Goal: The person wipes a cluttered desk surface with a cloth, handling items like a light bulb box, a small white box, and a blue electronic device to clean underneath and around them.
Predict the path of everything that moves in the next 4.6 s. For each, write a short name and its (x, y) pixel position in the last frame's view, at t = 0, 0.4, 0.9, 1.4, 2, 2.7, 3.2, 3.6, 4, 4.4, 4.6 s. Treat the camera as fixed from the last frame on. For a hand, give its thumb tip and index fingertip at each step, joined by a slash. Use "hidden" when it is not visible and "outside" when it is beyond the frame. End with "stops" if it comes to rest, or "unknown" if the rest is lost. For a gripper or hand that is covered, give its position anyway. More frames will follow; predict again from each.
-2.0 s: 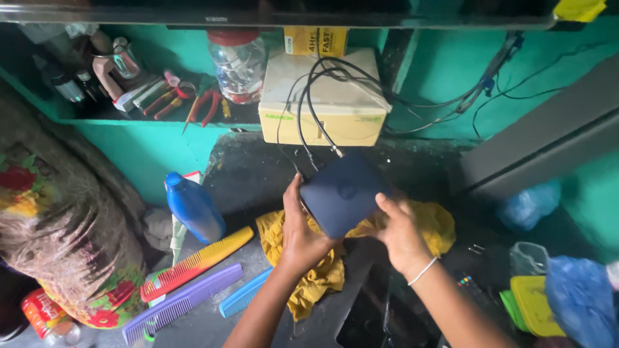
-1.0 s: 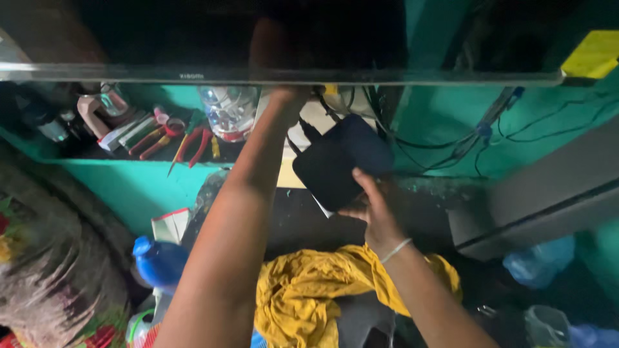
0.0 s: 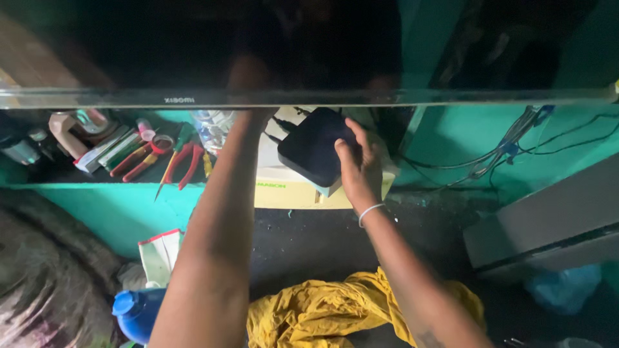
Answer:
dark blue set-top box with small white box: (319, 149) (315, 144) (303, 134) (300, 134) (313, 125) (313, 128) (311, 127) (307, 129) (313, 129) (308, 130) (308, 131)
black cables: (288, 118) (390, 143) stops
left hand: (271, 79)/(263, 61) (296, 181)/(267, 139) (326, 168)/(265, 125) (308, 167)/(242, 125) (326, 145)/(262, 109) (321, 157)/(260, 107) (306, 161)/(256, 106) (306, 159)/(253, 106) (316, 153)/(264, 100) (312, 165)/(253, 107) (312, 170)/(249, 109)
right hand: (338, 143)/(348, 120) (337, 136)/(347, 118) (318, 122)/(335, 105) (332, 143)/(346, 114) (317, 168)/(358, 119) (332, 157)/(349, 134) (326, 157)/(357, 120) (336, 156)/(354, 122) (338, 154)/(355, 123) (337, 160)/(358, 123) (338, 160)/(358, 123)

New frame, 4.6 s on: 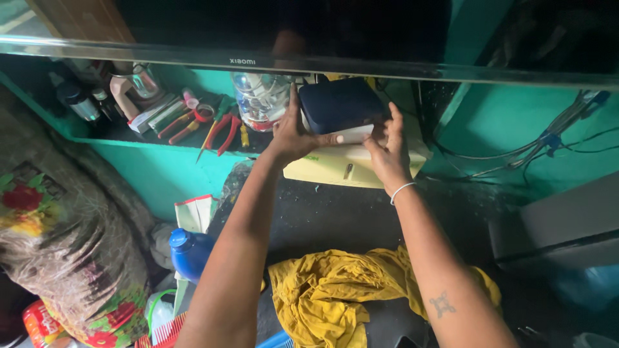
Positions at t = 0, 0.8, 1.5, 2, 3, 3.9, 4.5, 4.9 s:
dark blue set-top box with small white box: (340, 107) (339, 110) (341, 107) (345, 109) (354, 114) (355, 113) (353, 113) (341, 112)
black cables: (422, 121) (422, 121) (422, 121) (422, 121) hidden (410, 111) hidden hidden
left hand: (341, 145)/(285, 82) (342, 147)/(281, 87) (340, 136)/(300, 83) (354, 143)/(294, 90) (358, 134)/(303, 91) (354, 132)/(309, 93) stops
right hand: (366, 139)/(390, 103) (365, 136)/(392, 100) (331, 138)/(399, 113) (335, 151)/(405, 105) (367, 71)/(376, 64) (420, 86)/(414, 70) (361, 52)/(366, 38) (340, 34)/(347, 18)

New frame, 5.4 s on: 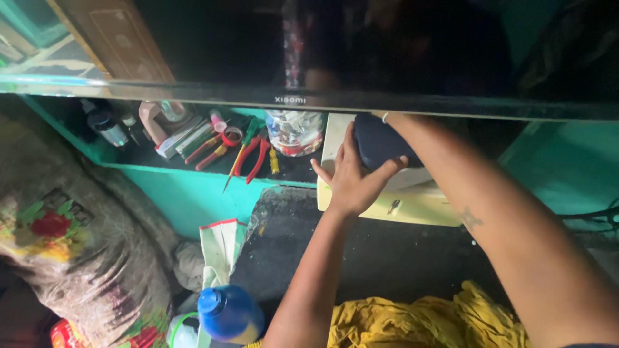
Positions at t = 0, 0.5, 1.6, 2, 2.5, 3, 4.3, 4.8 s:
dark blue set-top box with small white box: (385, 145) (405, 144) (403, 149) (408, 152) (416, 149) (415, 147) (420, 158) (420, 158)
black cables: hidden hidden hidden hidden (388, 113) (498, 174) stops
left hand: (405, 164)/(347, 124) (403, 161)/(347, 125) (396, 162)/(361, 119) (402, 169)/(369, 126) (413, 196)/(356, 122) (404, 195)/(352, 121) outside outside
right hand: (362, 90)/(365, 68) (418, 74)/(430, 57) (388, 67)/(404, 54) (394, 65)/(412, 53) (396, 89)/(414, 73) (437, 178)/(432, 129) outside outside

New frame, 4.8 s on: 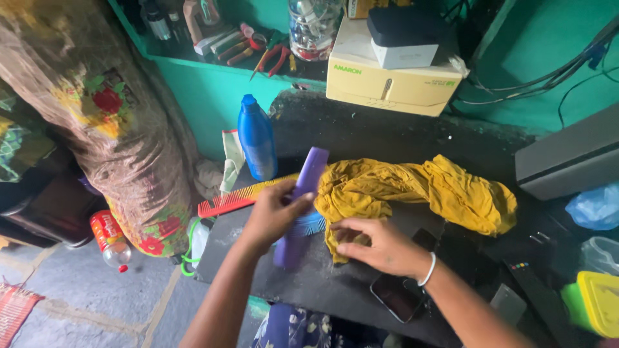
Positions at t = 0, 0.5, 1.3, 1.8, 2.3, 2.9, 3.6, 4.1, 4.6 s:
purple comb: (301, 205) (320, 177) (387, 166) (394, 147) (343, 167) (340, 69) (367, 62) stops
light blue comb: (309, 225) (309, 225) (280, 186) (274, 171) (332, 139) (350, 77) (349, 49) stops
red and yellow comb: (248, 196) (248, 196) (248, 196) (248, 196) (248, 196) (248, 196) (248, 196) (233, 205) (255, 192)
left hand: (311, 198)/(309, 193) (307, 179)/(311, 178) (262, 203)/(251, 190) (253, 200)/(250, 180) (322, 178)/(319, 163) (335, 161)/(329, 146) (373, 224)/(369, 183) (275, 146)/(236, 120) (242, 137)/(199, 115)
right hand: (337, 248)/(329, 226) (356, 194)/(352, 192) (409, 180)/(405, 181) (416, 163)/(417, 164) (354, 187)/(355, 178) (357, 117)/(366, 101) (346, 122)/(351, 120) (284, 219)/(285, 198) (301, 195)/(294, 186)

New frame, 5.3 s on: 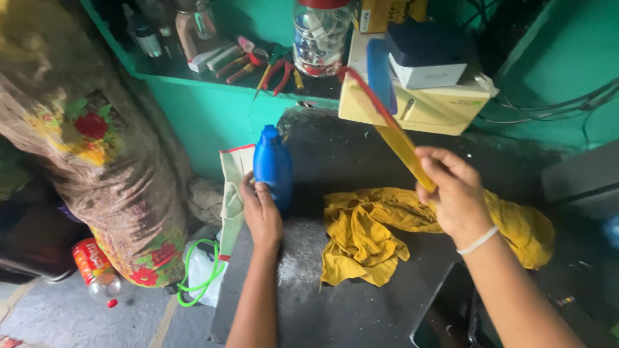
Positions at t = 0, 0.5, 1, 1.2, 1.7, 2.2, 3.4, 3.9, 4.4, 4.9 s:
red and yellow comb: (389, 128) (353, 54) (321, 128) (321, 128) (256, 137) (296, 159) (381, 63) stops
blue plastic bottle: (273, 168) (270, 168) (269, 168) (269, 170) (273, 169) (274, 168) (270, 169) (266, 179) (265, 180) (262, 176)
yellow cloth: (411, 217) (411, 217) (411, 217) (411, 217) (411, 217) (411, 217) (411, 217) (421, 217) (409, 212) (378, 207)
left hand: (260, 183)/(253, 174) (262, 182)/(254, 172) (261, 183)/(251, 173) (260, 185)/(253, 174) (267, 183)/(252, 171) (268, 181)/(257, 170) (270, 182)/(253, 170) (295, 195)/(256, 179) (293, 195)/(257, 175) (290, 189)/(253, 170)
right hand: (425, 162)/(419, 155) (380, 90)/(387, 72) (437, 127)/(437, 124) (421, 176)/(419, 172) (295, 169)/(290, 158) (343, 181)/(326, 162) (400, 118)/(409, 121) (481, 189)/(484, 180) (475, 171)/(507, 159) (383, 162)/(389, 144)

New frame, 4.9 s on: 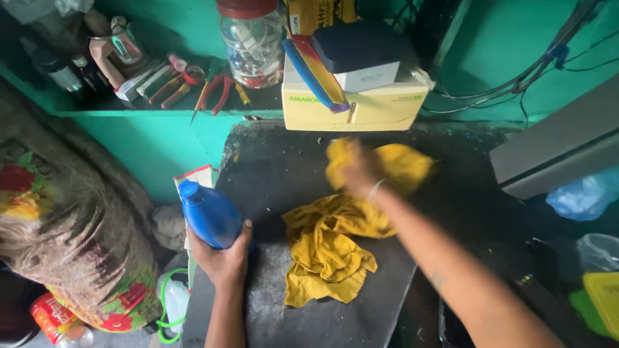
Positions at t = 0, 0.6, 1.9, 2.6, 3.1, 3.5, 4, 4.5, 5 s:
blue plastic bottle: (212, 215) (207, 219) (205, 219) (177, 231) (186, 224) (125, 258) outside outside outside
yellow cloth: (346, 220) (361, 238) (284, 248) (347, 248) (289, 242) (255, 295) (310, 333) outside (442, 190)
left hand: (247, 222)/(202, 209) (243, 223)/(202, 218) (240, 220)/(198, 215) (214, 222)/(173, 229) (225, 217)/(176, 220) (172, 238)/(116, 254) (152, 336)/outside (159, 332)/outside (160, 332)/outside
right hand: (347, 168)/(351, 147) (424, 161)/(449, 143) (230, 167)/(222, 150) (391, 164)/(415, 147) (251, 146)/(274, 125) (198, 232)/(202, 208) (348, 145)/(359, 156) outside/(249, 309) (455, 173)/(473, 148)

